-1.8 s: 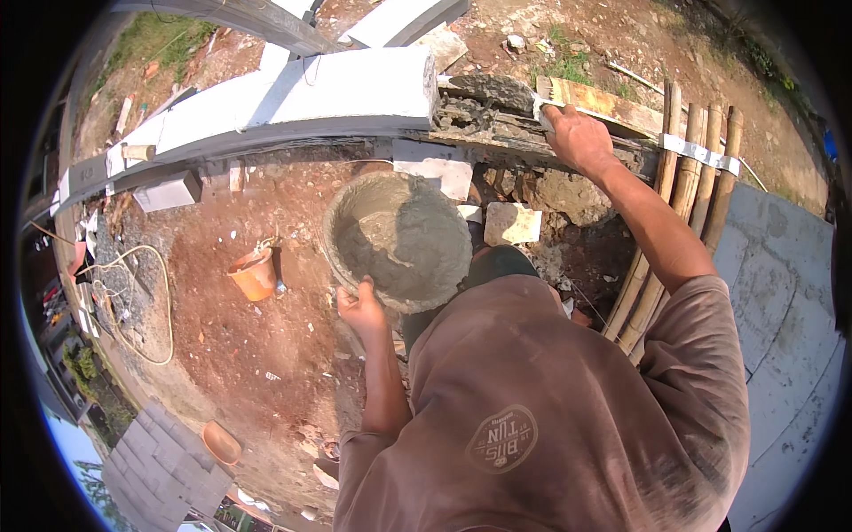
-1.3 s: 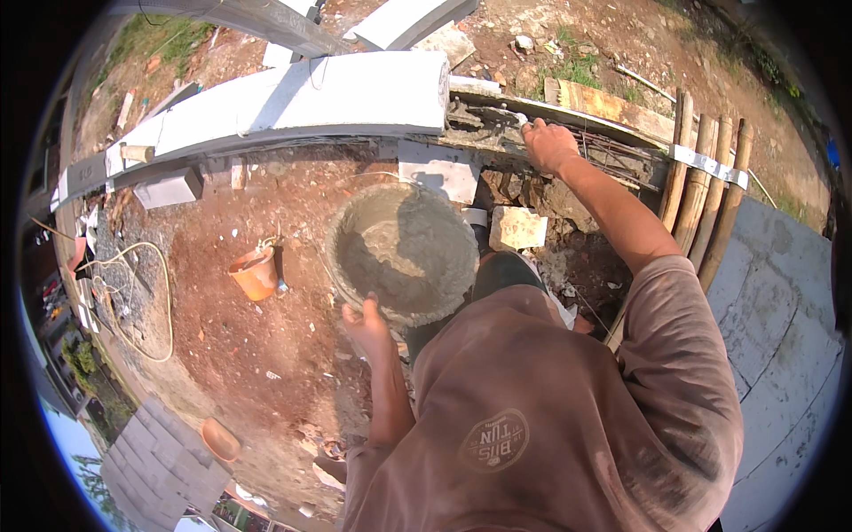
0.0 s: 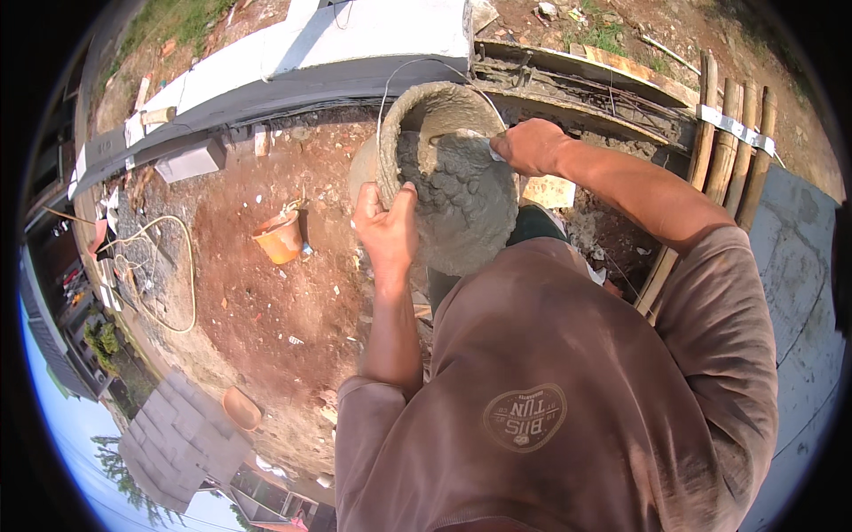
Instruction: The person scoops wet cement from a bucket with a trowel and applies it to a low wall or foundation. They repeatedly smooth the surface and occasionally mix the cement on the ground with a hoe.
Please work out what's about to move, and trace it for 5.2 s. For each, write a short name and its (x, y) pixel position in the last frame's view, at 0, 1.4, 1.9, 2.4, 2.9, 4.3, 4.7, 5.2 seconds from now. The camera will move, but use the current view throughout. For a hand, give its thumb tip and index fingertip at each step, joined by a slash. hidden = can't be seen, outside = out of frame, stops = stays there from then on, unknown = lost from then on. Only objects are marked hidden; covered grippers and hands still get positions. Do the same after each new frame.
trowel with pale handle: (477, 149) (550, 56) (532, 63) (527, 68) (523, 65) (539, 70) (616, 91) (447, 164)
left hand: (407, 186)/(396, 205) (403, 211)/(398, 218) (393, 220)/(389, 224) (394, 224)/(389, 232) (393, 228)/(385, 237) (408, 216)/(399, 229) (400, 216)/(392, 231) (391, 198)/(385, 205)
right hand: (512, 155)/(508, 150) (591, 97)/(587, 73) (562, 83)/(562, 81) (558, 95)/(556, 89) (565, 82)/(562, 80) (585, 100)/(569, 85) (661, 158)/(663, 138) (496, 201)/(478, 184)

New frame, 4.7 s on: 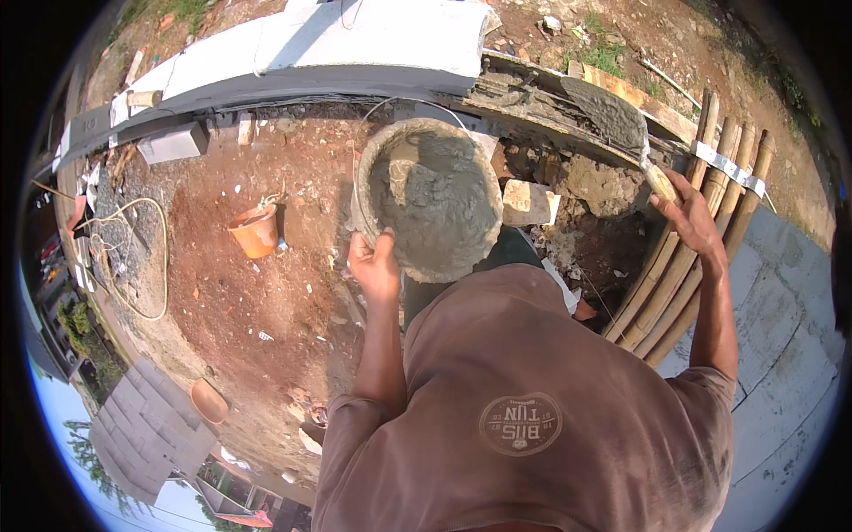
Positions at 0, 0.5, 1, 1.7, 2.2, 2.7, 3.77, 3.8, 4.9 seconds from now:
cement-coated bucket with wire handle: (429, 199) (415, 200) (396, 225) (431, 193) (422, 201) (405, 211) (366, 208) (357, 212) (380, 205)
trowel with pale handle: (620, 126) (439, 181) (447, 180) (489, 208) (580, 77) (553, 94) (392, 176) (389, 182) (421, 226)
left hand: (386, 230)/(376, 246) (380, 215)/(373, 222) (366, 224)/(354, 240) (375, 223)/(366, 240) (375, 240)/(368, 257) (366, 257)/(362, 264) (328, 232)/(324, 247) (322, 232)/(318, 247) (326, 244)/(317, 273)
right hand: (656, 199)/(660, 178) (485, 224)/(468, 204) (490, 216)/(479, 193) (562, 257)/(545, 231) (637, 137)/(627, 98) (589, 132)/(585, 113) (456, 210)/(431, 185) (447, 220)/(422, 196) (478, 261)/(452, 227)

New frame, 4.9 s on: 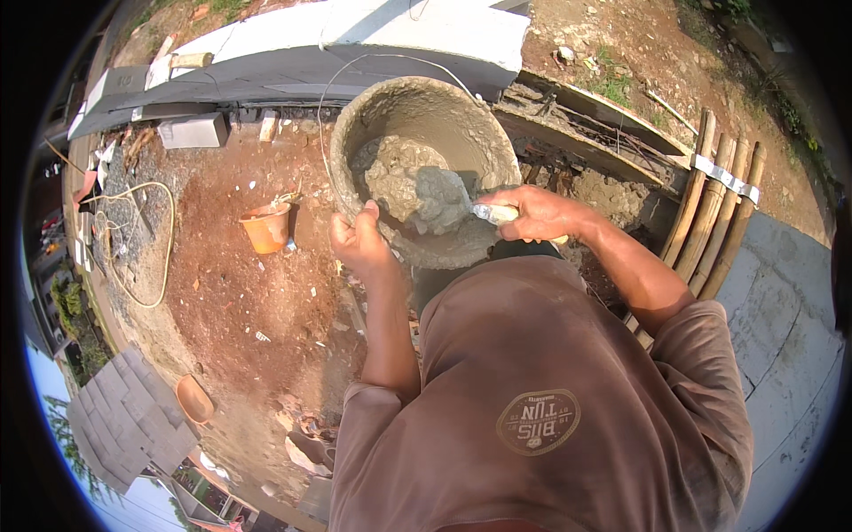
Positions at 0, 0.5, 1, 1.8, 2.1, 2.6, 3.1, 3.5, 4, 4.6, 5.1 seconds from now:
cement-coated bucket with wire handle: (425, 172) (423, 192) (410, 192) (426, 189) (419, 170) (382, 172) (376, 156) (419, 146) (407, 174) (396, 169) (316, 162)
trowel with pale handle: (455, 202) (597, 114) (583, 101) (563, 151) (431, 148) (421, 140) (389, 203) (508, 171) (616, 133) (497, 144) (331, 181)
left hand: (368, 203)/(355, 231) (378, 221)/(371, 243) (363, 230)/(359, 228) (375, 213)/(370, 224) (367, 188)/(363, 195) (354, 164)/(342, 175) (311, 169)/(298, 182) (338, 178)/(333, 191) (340, 204)/(334, 218) (335, 194)/(325, 219) (249, 194)/(239, 194)
right hand: (508, 235)/(483, 206) (656, 167)/(634, 137) (623, 147)/(613, 121) (621, 217)/(609, 177) (491, 192)/(464, 157) (461, 160)/(447, 142) (437, 239)/(413, 209) (558, 218)/(533, 182) (644, 172)/(638, 143) (562, 221)/(549, 188) (405, 198)/(378, 179)

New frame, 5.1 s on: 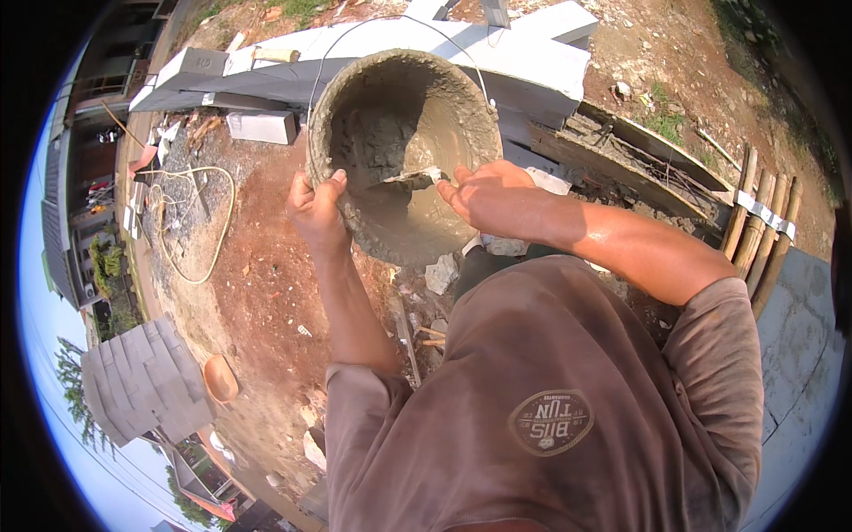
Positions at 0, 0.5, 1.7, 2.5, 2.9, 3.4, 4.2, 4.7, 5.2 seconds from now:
cement-coated bucket with wire handle: (405, 157) (392, 165) (448, 159) (472, 175) (459, 188) (454, 168) (476, 172) (441, 184) (396, 205)
trowel with pale handle: (413, 178) (425, 186) (460, 203) (682, 164) (697, 132) (510, 191) (504, 216) (680, 168) (729, 193)
left hand: (340, 175)/(331, 173) (326, 176)/(320, 176) (389, 156)/(377, 167) (413, 196)/(409, 206) (409, 206)/(406, 217) (425, 174)/(420, 192) (410, 185)/(398, 207) (382, 204)/(379, 200) (342, 225)/(337, 225)
right hand: (478, 200)/(455, 182) (487, 205)/(468, 188) (491, 222)/(486, 205) (701, 210)/(703, 186) (715, 194)/(721, 176) (552, 208)/(548, 198) (548, 252)/(526, 228) (693, 223)/(698, 200) (716, 236)/(724, 237)

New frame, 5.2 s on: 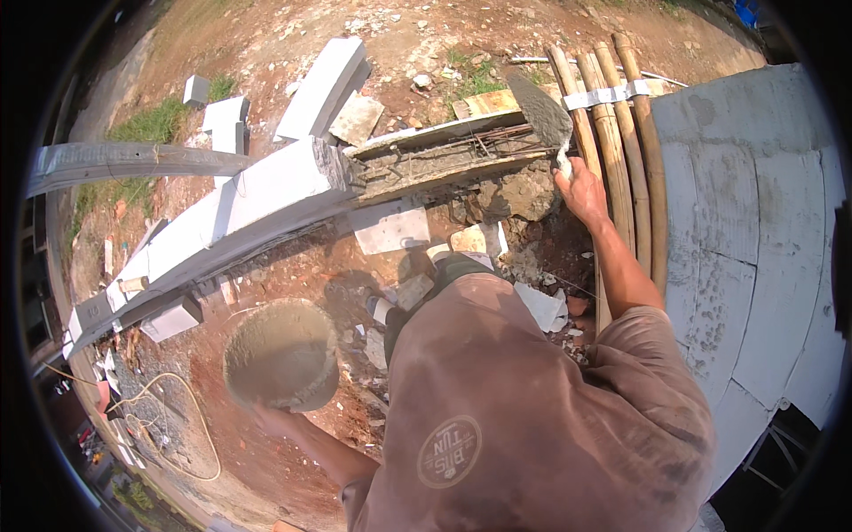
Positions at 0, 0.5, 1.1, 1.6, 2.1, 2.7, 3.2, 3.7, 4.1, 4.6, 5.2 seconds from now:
cement-coated bucket with wire handle: (282, 355) (283, 359) (261, 333) (261, 340) (269, 322) (262, 314) (260, 298) (281, 285) (320, 296) (383, 313) (429, 326)
trowel with pale handle: (546, 120) (602, 205) (553, 292) (513, 360) (536, 326) (541, 320) (443, 427) (424, 434) (374, 470) (335, 471) (320, 458)
left hand: (257, 399)/(256, 397) (249, 396)/(256, 398) (233, 359)/(242, 361) (235, 354)/(242, 358) (243, 348)/(242, 343) (232, 327)/(239, 329) (236, 308)/(238, 314) (252, 291)/(254, 294) (287, 281)/(288, 283) (369, 300)/(360, 291) (429, 313)/(430, 295)
right hand: (558, 172)/(570, 162) (585, 238)/(590, 242) (528, 315)/(531, 320) (490, 377)/(498, 381) (515, 346)/(520, 349) (518, 340)/(517, 344) (415, 433)/(425, 437) (394, 437)/(398, 438) (354, 460)/(350, 461) (317, 455)/(314, 454) (308, 435)/(309, 431)

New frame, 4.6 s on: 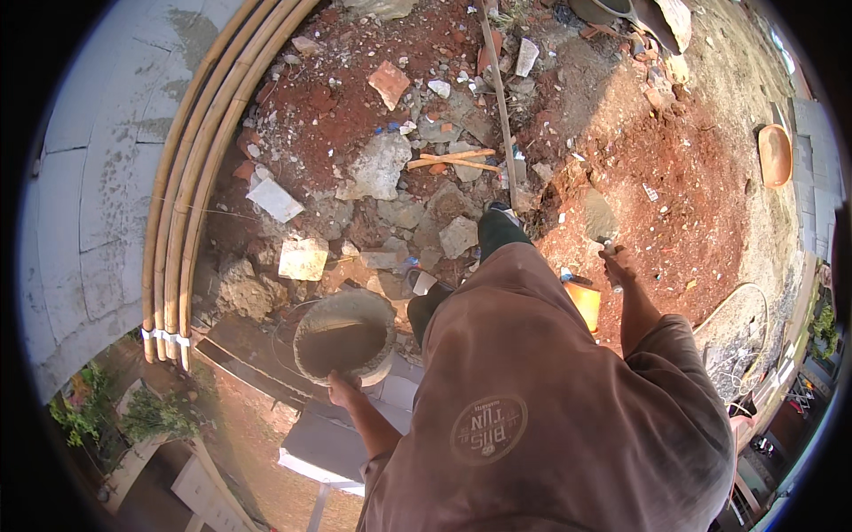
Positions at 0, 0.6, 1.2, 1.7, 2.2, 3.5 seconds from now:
cement-coated bucket with wire handle: (345, 339) (327, 294) (325, 250) (357, 295) (352, 324) outside
trowel with pale handle: (600, 223) (595, 252) (562, 182) (410, 108) (310, 49) hidden
left hand: (331, 369)/(338, 373) (306, 320)/(305, 321) (311, 295)/(316, 297) (353, 334)/(354, 333) (349, 352)/(345, 351) outside
right hand: (602, 248)/(604, 251) (578, 276)/(576, 275) (566, 202)/(567, 207) (433, 125)/(435, 120) (383, 127)/(389, 121) outside/(648, 2)

